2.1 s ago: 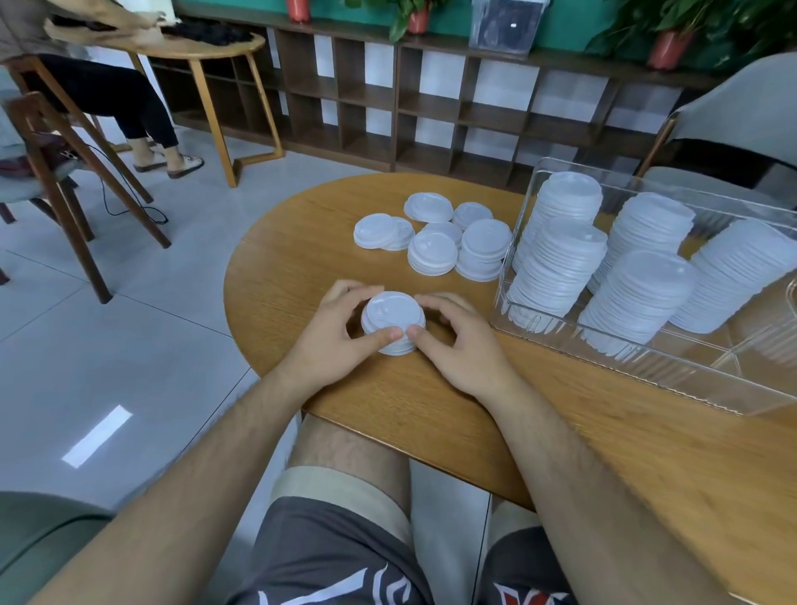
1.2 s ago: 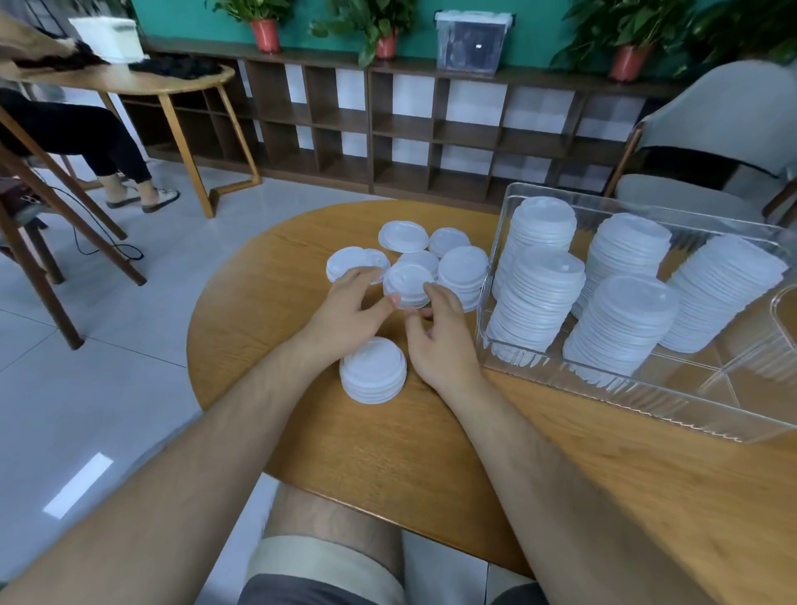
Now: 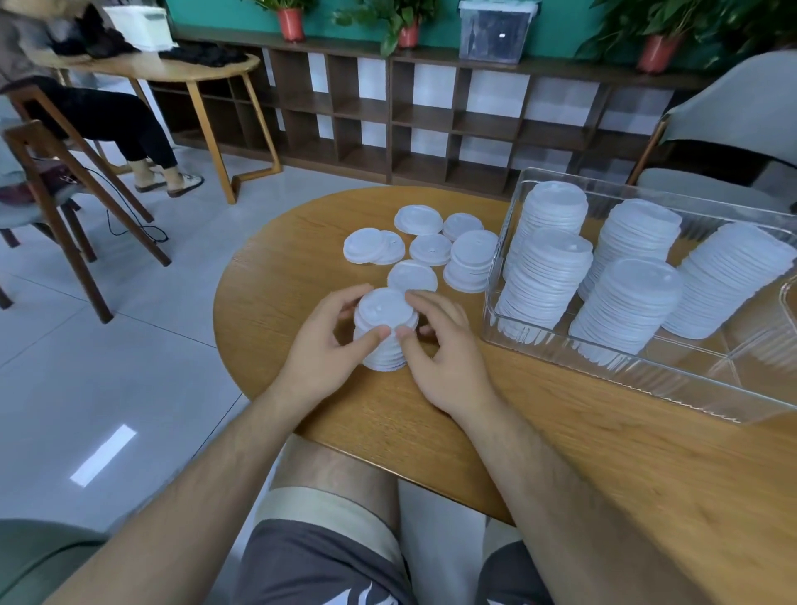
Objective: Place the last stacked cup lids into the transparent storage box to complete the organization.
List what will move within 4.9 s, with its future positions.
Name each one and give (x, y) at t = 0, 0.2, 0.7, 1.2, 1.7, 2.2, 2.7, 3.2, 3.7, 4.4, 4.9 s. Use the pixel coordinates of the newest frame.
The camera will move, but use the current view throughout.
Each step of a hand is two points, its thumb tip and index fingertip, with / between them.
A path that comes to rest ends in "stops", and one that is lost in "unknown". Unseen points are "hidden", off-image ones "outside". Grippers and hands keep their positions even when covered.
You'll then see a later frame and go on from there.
short stack of white cup lids: (385, 349) (384, 345) (384, 340) (384, 340) (495, 240) (662, 252) (648, 274) (659, 273) (674, 267) (690, 264) (690, 264)
few nested white cup lids: (385, 312) (384, 325) (385, 328) (386, 326) (528, 214) (698, 233) (680, 256) (686, 259) (698, 254) stops
left hand: (385, 330)/(370, 289) (383, 343)/(370, 300) (391, 363)/(362, 305) (382, 365)/(363, 306) (498, 277)/(498, 202) (672, 274)/(662, 205) (654, 296)/(648, 231) (659, 272)/(663, 247) (667, 269)/(664, 242) (409, 295)/(414, 266) (448, 312)/(471, 277)
right hand: (403, 325)/(407, 294) (398, 339)/(402, 312) (393, 359)/(398, 313) (393, 363)/(400, 318) (524, 274)/(534, 206) (687, 278)/(705, 227) (665, 297)/(680, 247) (693, 269)/(680, 255) (698, 266)/(691, 242) (423, 291)/(422, 270) (457, 300)/(469, 278)

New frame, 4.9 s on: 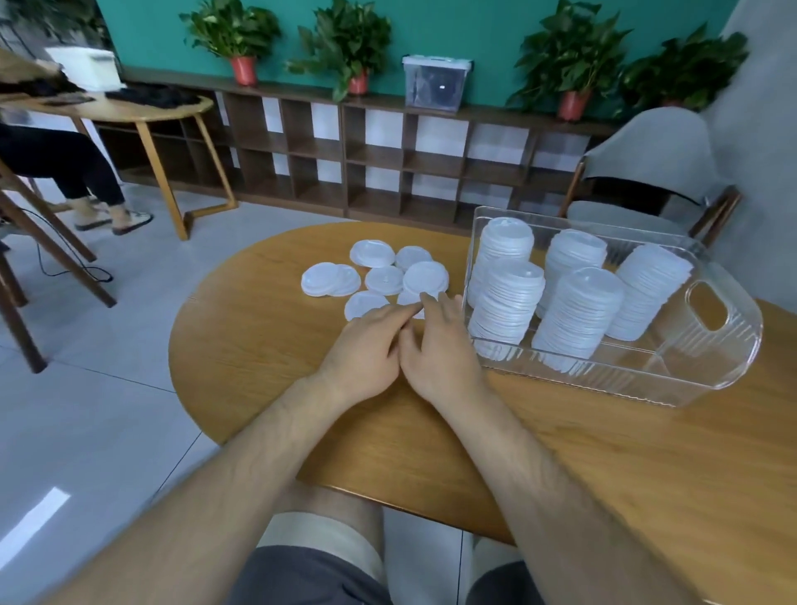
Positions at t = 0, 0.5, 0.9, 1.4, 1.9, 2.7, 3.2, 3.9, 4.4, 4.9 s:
white cup lid: (365, 306) (377, 312) (373, 312) (374, 348) (377, 371) (379, 385) stops
white cup lid: (321, 278) (321, 278) (321, 278) (321, 278) (321, 278) (323, 278) (330, 290) (369, 348) (374, 363) (375, 368)
left hand: (401, 337)/(419, 304) (384, 327)/(381, 298) (371, 327)/(360, 296) (377, 362)/(362, 328) (378, 383)/(366, 348) (324, 288)/(306, 268) (333, 301)/(307, 278) (374, 363)/(357, 333) (376, 380)/(364, 345) (374, 369)/(363, 336)
right hand: (408, 326)/(418, 305) (396, 331)/(400, 307) (377, 327)/(386, 302) (385, 359)/(390, 334) (387, 379)/(389, 352) (334, 279)/(336, 263) (347, 294)/(339, 281) (388, 359)/(385, 335) (384, 378)/(384, 348) (383, 367)/(382, 340)

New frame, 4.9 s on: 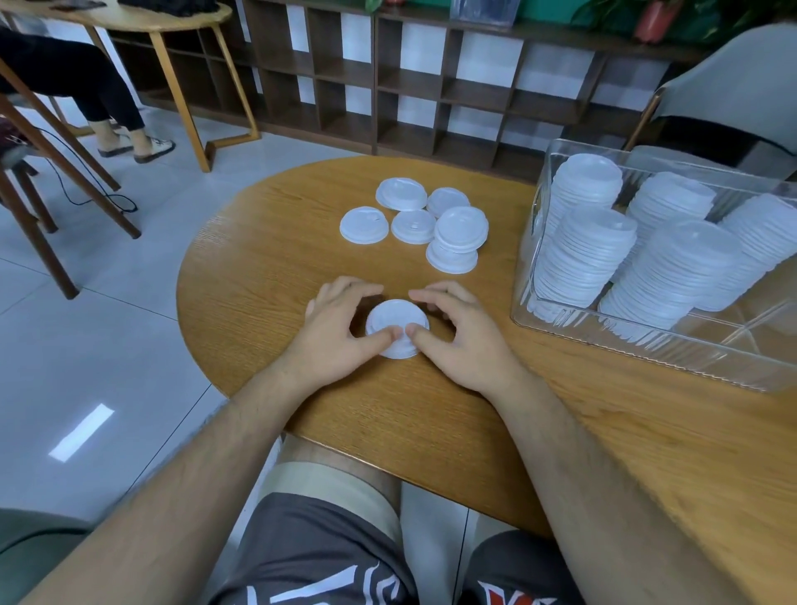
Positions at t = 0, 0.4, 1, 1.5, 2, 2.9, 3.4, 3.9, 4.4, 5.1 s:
white cup lid: (364, 225) (362, 225) (360, 226) (379, 259) (403, 300) (398, 320) (412, 328) (412, 328) (412, 328) hidden
white cup lid: (462, 227) (462, 227) (462, 227) (462, 227) (462, 227) (462, 227) (462, 227) (460, 226) (427, 246) (407, 307)
left hand: (396, 329)/(385, 289) (364, 240)/(341, 217) (366, 233)/(353, 214) (376, 273)/(367, 243) (397, 314)/(391, 278) (387, 334)/(388, 301) (412, 280)/(409, 254) (442, 247)/(445, 222) (419, 270)/(410, 229) (407, 329)/(405, 291)
right hand: (406, 326)/(407, 296) (370, 234)/(374, 211) (369, 228)/(378, 226) (388, 270)/(393, 241) (421, 315)/(422, 285) (416, 341)/(411, 303) (453, 269)/(466, 242) (451, 256)/(476, 226) (443, 274)/(449, 240) (420, 332)/(422, 290)

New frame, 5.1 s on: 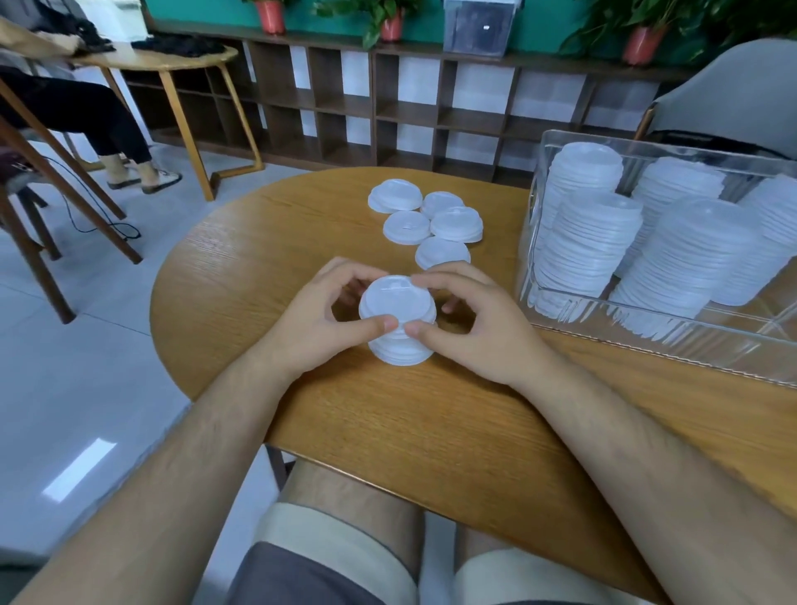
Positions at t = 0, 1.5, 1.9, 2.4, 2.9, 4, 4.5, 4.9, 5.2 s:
white cup lid: (397, 304) (404, 323) (404, 323) (404, 323) hidden hidden hidden hidden hidden
white cup lid: (442, 254) (437, 262) (432, 272) (424, 267) (406, 312) (405, 321) stops
white cup lid: (457, 222) (457, 222) (457, 222) (457, 222) (457, 222) (457, 222) (453, 223) (437, 227) (434, 234)
left hand: (394, 323)/(393, 284) (404, 262)/(418, 254) (416, 275)/(415, 248) (407, 271)/(411, 247) (403, 328)/(401, 284) (425, 251)/(428, 237) (440, 251)/(435, 222) (428, 239)/(427, 218) (431, 256)/(425, 218)
right hand: (409, 327)/(411, 282) (453, 287)/(459, 251) (454, 281)/(452, 260) (441, 276)/(443, 252) (419, 331)/(412, 285) (446, 257)/(462, 234) (451, 248)/(470, 218) (449, 244)/(457, 217) (430, 252)/(451, 218)

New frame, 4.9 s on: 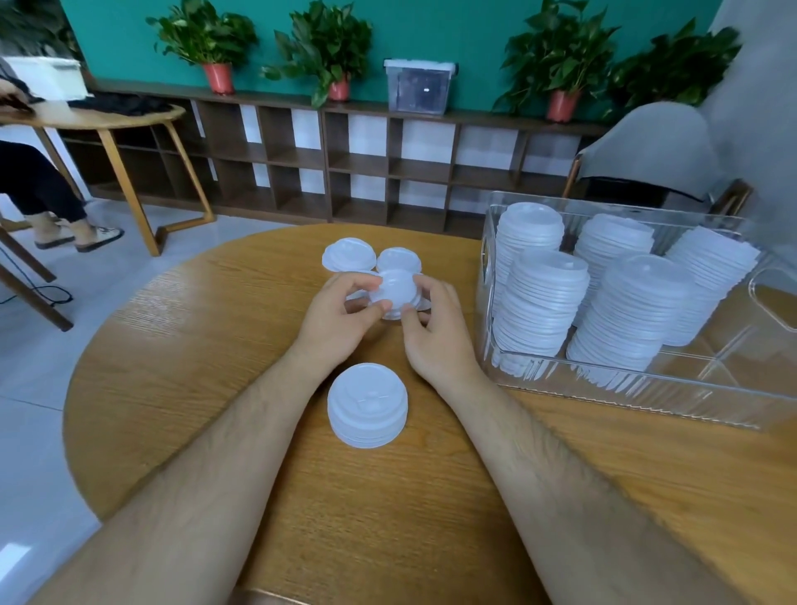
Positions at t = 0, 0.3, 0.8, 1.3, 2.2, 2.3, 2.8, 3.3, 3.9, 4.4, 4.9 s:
white cup lid: (394, 289) (391, 297) (377, 312) (369, 385) (367, 380) (367, 380) (367, 380) (367, 380) (367, 380) hidden hidden
white cup lid: (362, 287) (362, 287) (362, 287) (362, 287) (362, 287) (362, 287) (366, 289) (358, 294) (359, 294) (362, 352) (367, 375)
left hand: (386, 302)/(383, 282) (389, 320)/(380, 282) (373, 334)/(363, 293) (365, 407)/(353, 358) (338, 338)/(331, 313) (334, 316)/(332, 300) (372, 306)/(366, 274) (367, 306)/(349, 282) (359, 304)/(353, 275) (357, 368)/(351, 324) (364, 396)/(365, 352)
right hand: (407, 306)/(413, 278) (389, 316)/(407, 279) (386, 324)/(395, 287) (375, 409)/(363, 347) (388, 340)/(380, 311) (394, 317)/(387, 299) (386, 304)/(419, 272) (383, 301)/(387, 276) (377, 292)/(378, 275) (369, 377)/(364, 328) (370, 402)/(360, 358)

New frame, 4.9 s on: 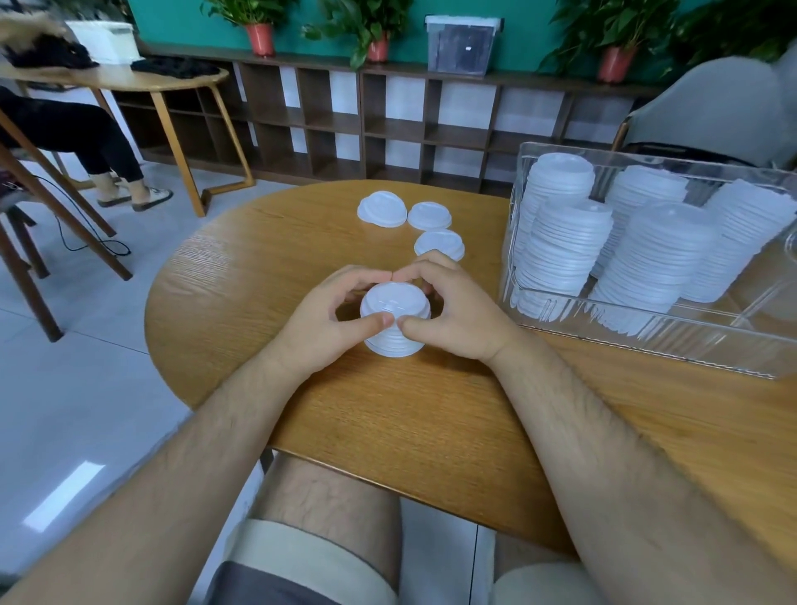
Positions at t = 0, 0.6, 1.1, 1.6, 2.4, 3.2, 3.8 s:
white cup lid: (438, 246) (438, 246) (438, 242) (432, 247) (411, 246) (395, 305) (396, 303)
left hand: (392, 316)/(395, 282) (373, 254)/(392, 251) (412, 250)/(428, 233) (414, 257)/(414, 238) (406, 249)/(400, 231) (392, 314)/(383, 281) (377, 238)/(370, 222)
right hand: (397, 323)/(389, 288) (440, 261)/(428, 249) (446, 280)/(460, 238) (445, 277)/(459, 235) (424, 254)/(431, 226) (401, 316)/(387, 289) (416, 232)/(413, 221)

